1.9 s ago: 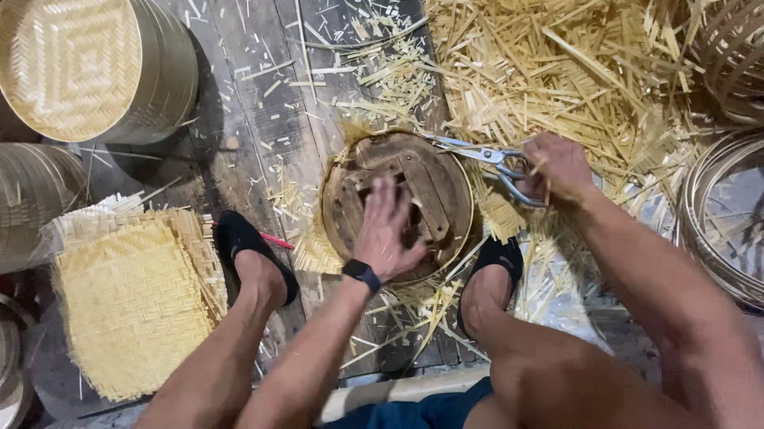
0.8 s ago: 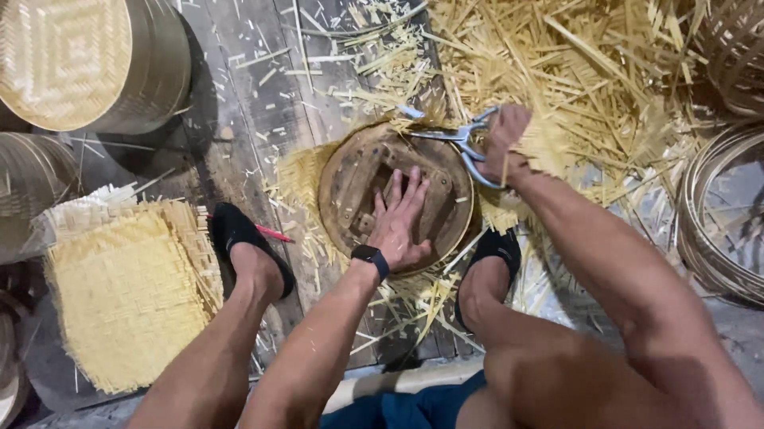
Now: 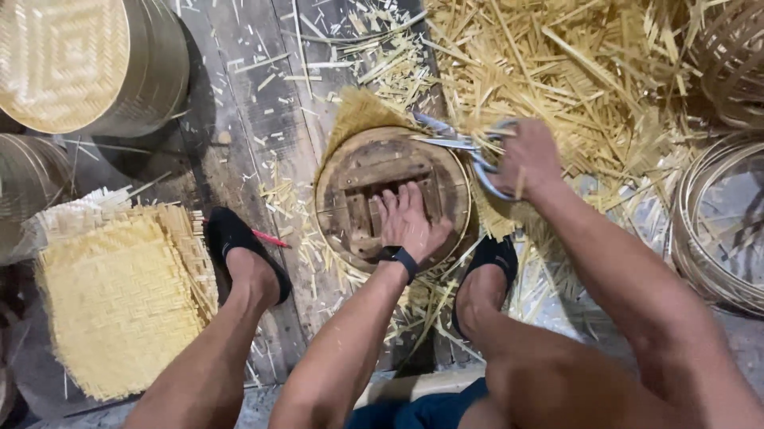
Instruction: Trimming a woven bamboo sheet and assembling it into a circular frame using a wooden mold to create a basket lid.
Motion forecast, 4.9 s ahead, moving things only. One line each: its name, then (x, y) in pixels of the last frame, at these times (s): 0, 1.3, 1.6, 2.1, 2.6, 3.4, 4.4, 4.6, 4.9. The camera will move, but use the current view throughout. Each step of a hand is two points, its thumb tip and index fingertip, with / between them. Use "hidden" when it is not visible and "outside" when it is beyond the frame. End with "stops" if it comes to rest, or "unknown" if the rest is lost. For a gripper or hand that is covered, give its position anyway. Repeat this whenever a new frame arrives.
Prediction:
large metal scissors: (475, 145) (473, 143) (494, 154) (502, 136) (535, 136) (595, 135) stops
round wooden mold: (393, 200) (402, 204) (399, 203) (393, 202) (394, 208) (401, 212) (403, 191) (405, 187) (401, 183)
round woven bamboo lid: (393, 200) (401, 204) (399, 203) (392, 202) (394, 208) (402, 209) (402, 192) (403, 188) (399, 185)
woven bamboo offcut: (358, 113) (487, 133) (515, 148) (507, 161) (527, 125) (577, 149) stops
left hand: (444, 221)/(408, 181) (406, 263)/(428, 219) (421, 262)/(412, 200) (431, 240)/(408, 176) (424, 258)/(420, 191) (462, 163)/(445, 154) (334, 232)/(336, 232) (343, 232)/(343, 235) (362, 244)/(359, 246)
right hand: (482, 167)/(515, 158) (500, 150)/(519, 147) (520, 169)/(532, 156) (544, 156)/(546, 152) (552, 129)/(562, 122) (471, 210)/(475, 217) (474, 216)/(475, 213) (470, 220)/(476, 221) (468, 217)/(474, 221)

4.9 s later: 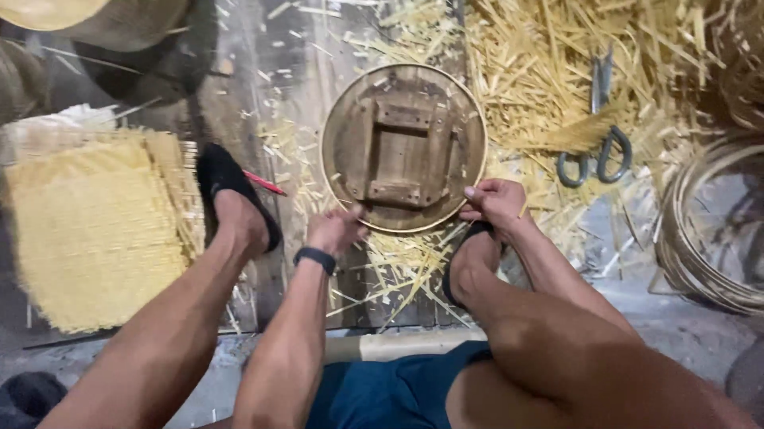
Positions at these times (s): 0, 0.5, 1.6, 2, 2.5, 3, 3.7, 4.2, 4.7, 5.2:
round wooden mold: (403, 149) (405, 157) (451, 137) (403, 126) stops
round woven bamboo lid: (403, 149) (408, 158) (336, 97) (390, 123) outside outside outside stops
square woven bamboo sheet: (95, 236) (95, 236) (95, 236) (95, 236) (95, 236) (95, 236) (95, 236) (59, 234) (43, 240) (49, 249)
left hand: (355, 208)/(352, 210) (344, 204)/(344, 204) (205, 62)/(235, 70) (408, 124)/(403, 100) (287, 89)/(296, 81) (131, 1)/outside (231, 174)/(135, 136) (93, 199)/(106, 214) (19, 227)/(26, 232) (48, 238)/(35, 238)
right hand: (468, 192)/(473, 196) (471, 179)/(488, 167) (509, 154)/(479, 140) (481, 205)/(479, 217) (488, 190)/(489, 194) (490, 199)/(491, 203) (491, 192)/(490, 197) (491, 184)/(490, 192) (493, 182)/(486, 188) (490, 182)/(483, 189)

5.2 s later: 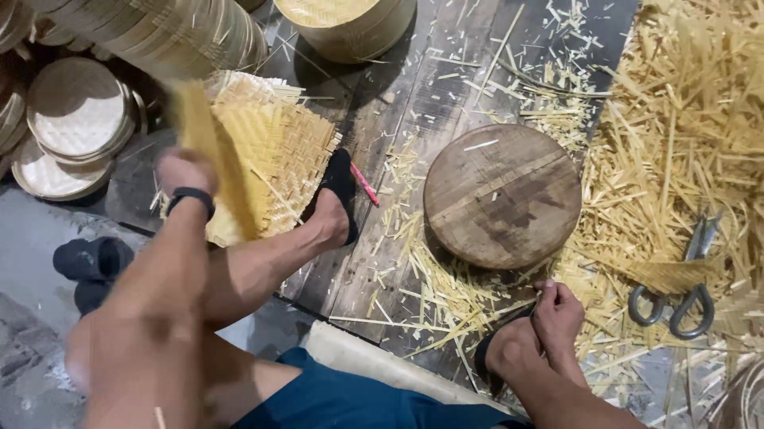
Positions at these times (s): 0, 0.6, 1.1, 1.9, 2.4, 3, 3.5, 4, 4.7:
square woven bamboo sheet: (212, 155) (116, 119) (527, 168) (508, 198) (558, 189) (497, 200) (512, 197) stops
bamboo hoop: hidden hidden hidden hidden hidden hidden outside outside (534, 174)
left hand: (207, 150)/(200, 145) (49, 79)/(42, 67) (422, 103)/(414, 86) (447, 191)/(438, 184) (479, 217)/(484, 208) (433, 184)/(419, 183) (417, 148)/(396, 111) (715, 165)/(750, 127) (436, 125)/(444, 142)
right hand: (550, 283)/(540, 286) (554, 282)/(543, 285) (599, 253)/(611, 239) (493, 234)/(508, 205) (494, 237)/(511, 206) (669, 250)/(717, 227) outside outside (655, 202)/(671, 179)

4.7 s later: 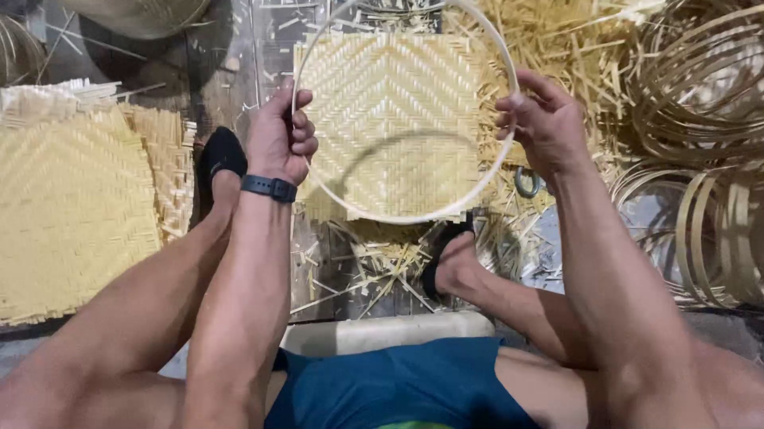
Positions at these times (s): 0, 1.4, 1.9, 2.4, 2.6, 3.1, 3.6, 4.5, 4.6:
square woven bamboo sheet: (388, 125) (388, 125) (388, 125) (395, 145) (395, 145) (387, 146) (382, 158) stops
bamboo hoop: (406, 105) (385, 143) (381, 144) (393, 153) (394, 158) (386, 146) (382, 162) stops
left hand: (286, 81)/(303, 99) (312, 151)/(305, 145) (307, 155)/(302, 150) (390, 74)/(387, 73) (393, 78)/(391, 70) (395, 76)/(395, 70) (392, 83)/(375, 100) (342, 93)/(329, 120) (334, 93)/(330, 96)
right hand: (510, 97)/(512, 73) (458, 143)/(462, 137) (456, 143)/(460, 140) (361, 233)/(358, 189) (363, 237)/(360, 192) (403, 84)/(412, 55) (430, 73)/(429, 80) (442, 109)/(441, 132) (449, 105)/(455, 117)

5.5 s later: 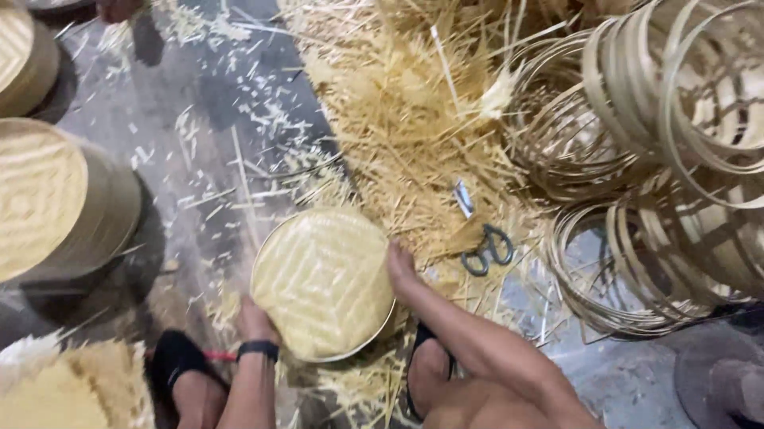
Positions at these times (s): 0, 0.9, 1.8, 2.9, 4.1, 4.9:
large metal scissors: (475, 229) (468, 217) (547, 323) (421, 264) (406, 235) (375, 237)
round wooden mold: hidden (332, 282) (316, 278) (314, 280) (328, 290) (325, 295)
left hand: (242, 291)/(264, 284) (353, 258)/(292, 260) (363, 302)/(346, 254) (362, 305)/(351, 256) (343, 338)/(368, 287) (341, 243)/(278, 282)
right hand: (393, 240)/(385, 249) (478, 238)/(486, 232) (562, 332)/(558, 325) (415, 284)/(433, 261) (420, 246)/(428, 234) (384, 255)/(399, 222)

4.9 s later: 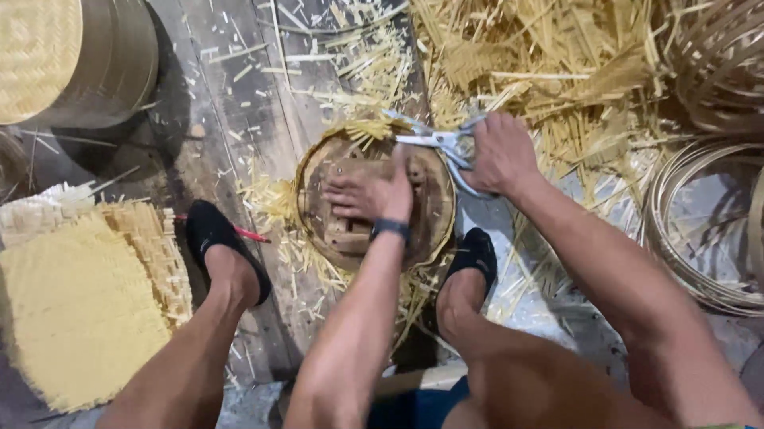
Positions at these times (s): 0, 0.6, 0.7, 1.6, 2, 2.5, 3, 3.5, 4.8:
large metal scissors: (444, 141) (464, 150) (478, 153) (469, 137) (474, 148) (474, 147) (451, 144) (456, 154) (454, 154)
left hand: (402, 143)/(326, 175) (427, 190)/(352, 158) (431, 198)/(361, 156) (417, 239)/(404, 165) (405, 255)/(422, 186) (437, 204)/(379, 172) (427, 233)/(393, 179) (413, 253)/(400, 193) (383, 239)/(406, 211)
right hand: (452, 165)/(480, 127) (480, 170)/(494, 157) (495, 172)/(499, 160) (508, 132)/(505, 132) (494, 160)/(504, 141) (479, 170)/(504, 148) (465, 145)/(480, 137) (464, 163)/(480, 147) (476, 151)/(493, 140)

